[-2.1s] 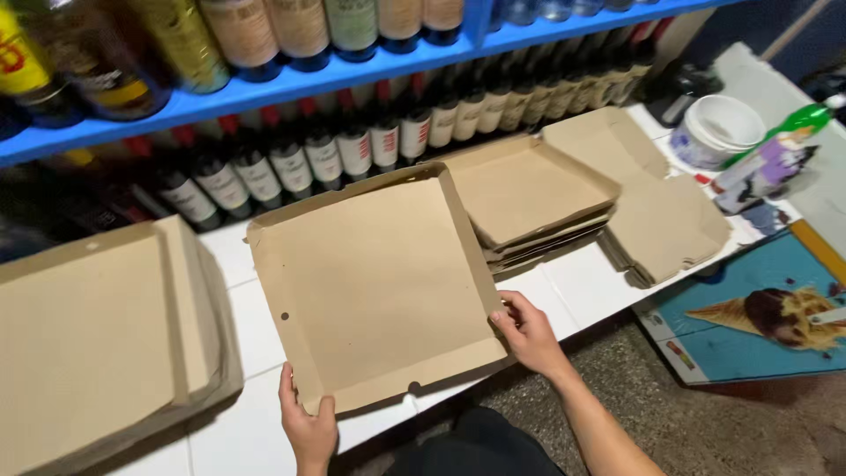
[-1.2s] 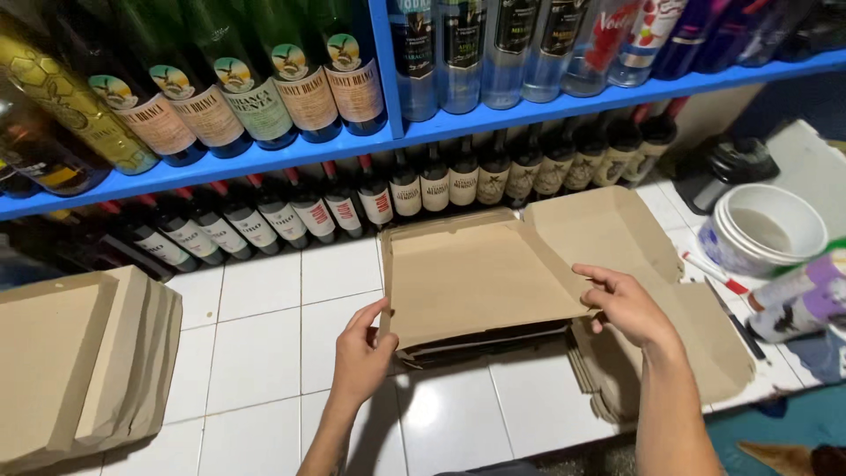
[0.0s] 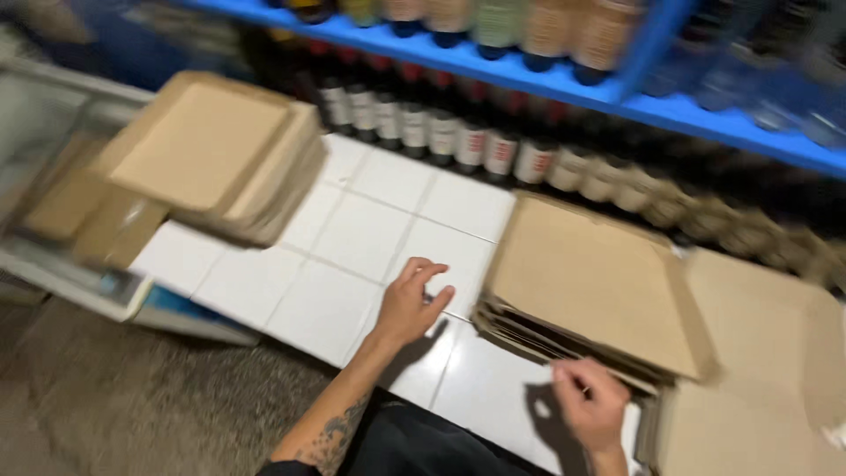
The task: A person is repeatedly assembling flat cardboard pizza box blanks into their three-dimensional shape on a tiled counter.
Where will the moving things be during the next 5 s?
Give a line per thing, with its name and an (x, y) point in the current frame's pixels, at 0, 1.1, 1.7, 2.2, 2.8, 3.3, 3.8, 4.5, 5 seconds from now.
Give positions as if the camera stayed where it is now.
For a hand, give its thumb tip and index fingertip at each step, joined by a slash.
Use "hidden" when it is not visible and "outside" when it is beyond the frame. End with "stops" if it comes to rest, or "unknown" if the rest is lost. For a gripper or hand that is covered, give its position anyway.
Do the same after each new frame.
brown cardboard pizza box tray: (198, 143) (227, 153) (237, 147) (345, 227) (350, 246) (345, 239) (346, 244) (356, 263) (359, 246)
left hand: (449, 288)/(446, 269) (113, 165)/(123, 180) (111, 178)/(125, 170) (236, 261)/(242, 245) (290, 280)/(287, 265) (352, 316)/(363, 318) (352, 315)/(363, 316) (301, 301)/(314, 306) (346, 314)/(353, 318)
right hand: (562, 371)/(555, 369) (387, 331)/(387, 329) (368, 312)/(369, 313) (384, 314)/(398, 300) (377, 325)/(384, 310) (364, 318)/(381, 303) (378, 317)/(387, 300) (417, 305)/(424, 294) (371, 321)/(392, 316)

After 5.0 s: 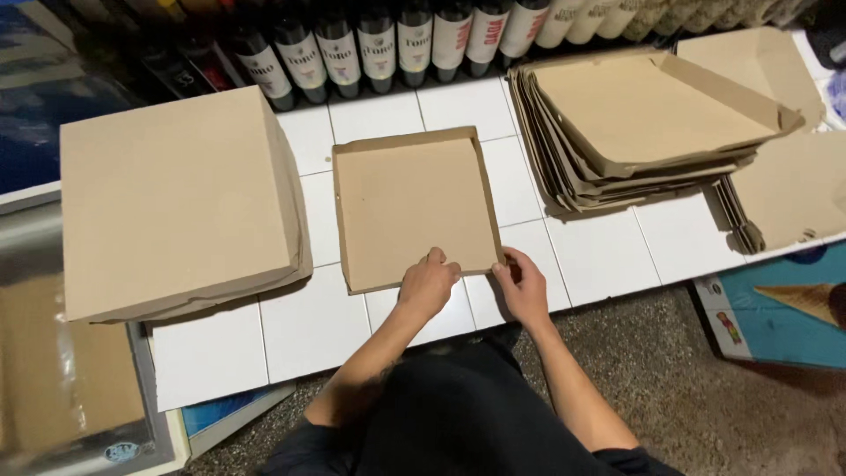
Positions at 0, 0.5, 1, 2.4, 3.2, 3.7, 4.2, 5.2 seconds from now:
brown cardboard pizza box tray: (415, 209) (413, 210) (419, 254) (418, 211) (406, 219) (391, 227) (410, 229) (430, 237)
left hand: (453, 278)/(455, 278) (455, 279)/(457, 278) (452, 308)/(463, 291) (451, 283)/(455, 278) (436, 293)/(433, 291) (442, 292)/(440, 291) (446, 317)/(454, 301) (357, 318)/(327, 272)
right hand: (494, 264)/(501, 249) (494, 271)/(502, 246) (515, 261)/(517, 237) (503, 261)/(519, 245) (491, 279)/(494, 270) (480, 276)/(489, 275) (493, 263)/(500, 249) (518, 267)/(515, 251)

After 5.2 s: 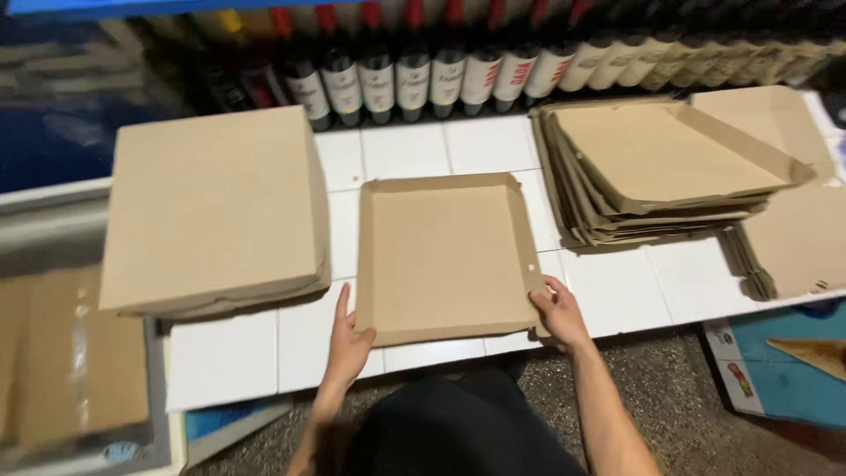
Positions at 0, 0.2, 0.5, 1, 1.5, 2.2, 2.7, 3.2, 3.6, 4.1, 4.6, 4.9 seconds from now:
brown cardboard pizza box tray: (449, 259) (445, 249) (502, 198) (700, 150) (697, 139) (684, 150) (652, 162) (644, 165) (632, 172) (636, 168) (618, 147) (618, 147)
left hand: (374, 332)/(348, 285) (378, 334)/(365, 290) (433, 289)/(420, 246) (588, 199)/(584, 151) (651, 161)/(623, 149) (616, 158)/(599, 155) (570, 127)/(563, 115) (563, 127)/(566, 112) (551, 126)/(558, 122) (561, 125)/(551, 110) (495, 201)/(483, 188) (374, 251)/(373, 243)
right hand: (533, 295)/(530, 280) (545, 293)/(546, 268) (640, 272)/(652, 233) outside (827, 135)/(803, 127) (818, 159)/(812, 140) (816, 229)/(815, 218) (692, 274)/(680, 267) (689, 269)/(679, 264) (695, 261)/(683, 259) (632, 285)/(620, 287) (555, 313)/(546, 319)

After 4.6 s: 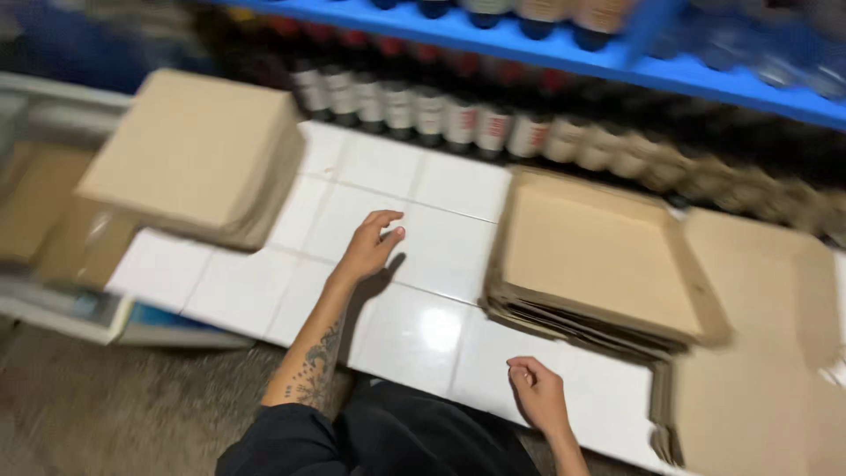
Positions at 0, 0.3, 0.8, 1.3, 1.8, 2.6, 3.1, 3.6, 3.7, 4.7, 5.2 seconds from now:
brown cardboard pizza box lid with notches: (188, 145) (188, 145) (188, 145) (197, 152) (185, 154) (147, 82) (372, 231) (382, 244) (388, 244) (370, 238) (379, 252)
left hand: (401, 230)/(401, 216) (262, 228)/(269, 222) (64, 193)/(99, 204) (74, 182)/(92, 192) (60, 174)/(69, 185) (43, 116)/(17, 98) (375, 311)/(379, 304) (331, 303)/(343, 290) (304, 285)/(313, 269) (293, 286)/(289, 280) (272, 288)/(279, 269)
right hand: (515, 370)/(506, 367) (422, 359)/(416, 361) (381, 319)/(378, 317) (379, 312)/(376, 310) (375, 309)/(372, 308) (370, 302)/(371, 305) (406, 343)/(405, 341) (400, 331)/(410, 322) (400, 332)/(409, 322) (397, 335)/(405, 314) (408, 339)/(414, 320)

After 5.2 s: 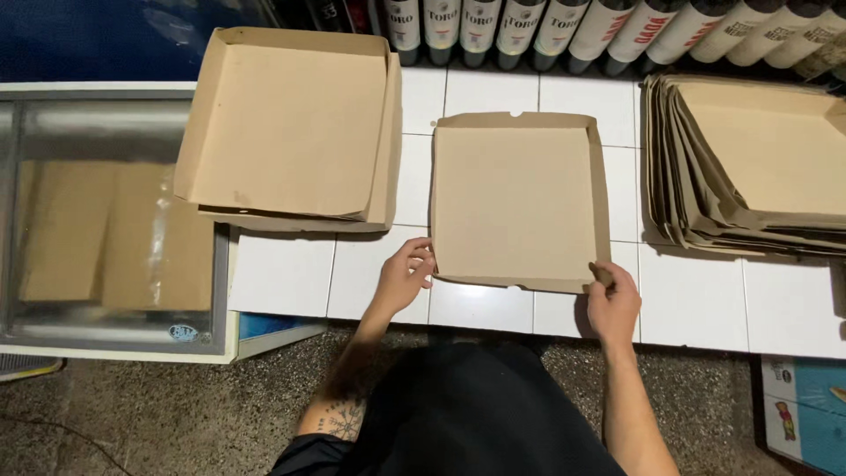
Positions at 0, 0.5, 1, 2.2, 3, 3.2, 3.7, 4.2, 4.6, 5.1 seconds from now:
brown cardboard pizza box lid with notches: (518, 201) (521, 204) (520, 207) (511, 246) (516, 244) (515, 244) (514, 244) stops
left hand: (432, 264)/(429, 241) (441, 269)/(437, 243) (439, 288)/(434, 230) (427, 257)/(427, 214) (426, 254)/(426, 215) (426, 253)/(426, 215) (428, 254)/(428, 214) (435, 258)/(429, 208) (452, 179)/(460, 147) (444, 162)/(453, 150)
right hand: (594, 286)/(594, 265) (605, 290)/(602, 267) (604, 290)/(600, 269) (597, 195)/(599, 165) (598, 193)/(604, 186) (601, 185)/(603, 188) (596, 185)/(605, 184) (595, 194)/(596, 188) (599, 197)/(604, 191) (597, 205)/(599, 188)

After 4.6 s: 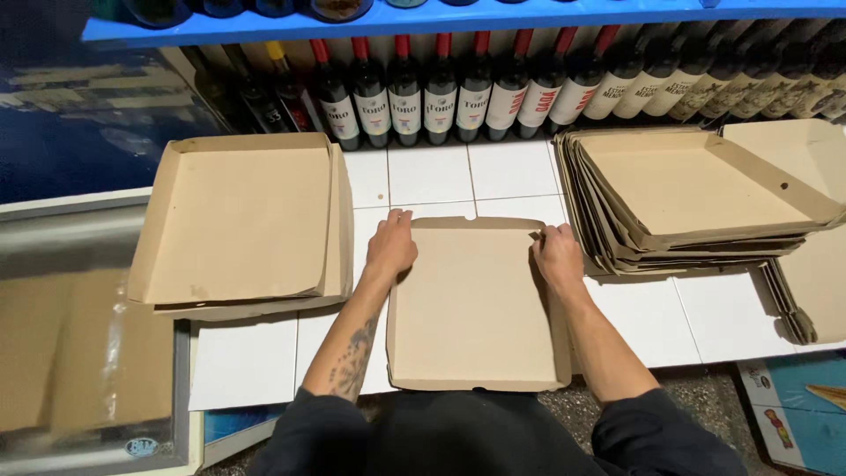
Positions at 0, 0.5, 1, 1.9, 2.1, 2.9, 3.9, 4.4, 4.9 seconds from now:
brown cardboard pizza box lid with notches: (476, 304) (472, 302) (472, 301) (474, 301) (474, 299) (470, 301) (468, 305) (473, 299) (574, 249)
left hand: (404, 245)/(408, 216) (396, 231)/(403, 219) (399, 231)/(409, 222) (404, 230)/(417, 220) (408, 231)/(417, 217) (391, 233)/(395, 213) (396, 313)/(387, 291) (375, 316)/(377, 294) (453, 272)/(441, 229)
right hand: (540, 242)/(543, 236) (540, 250)/(539, 234) (540, 251)/(538, 233) (541, 251)/(538, 235) (541, 252)/(539, 236) (542, 251)/(540, 241) (548, 316)/(554, 303) (578, 308)/(568, 297) (707, 278)/(725, 235)

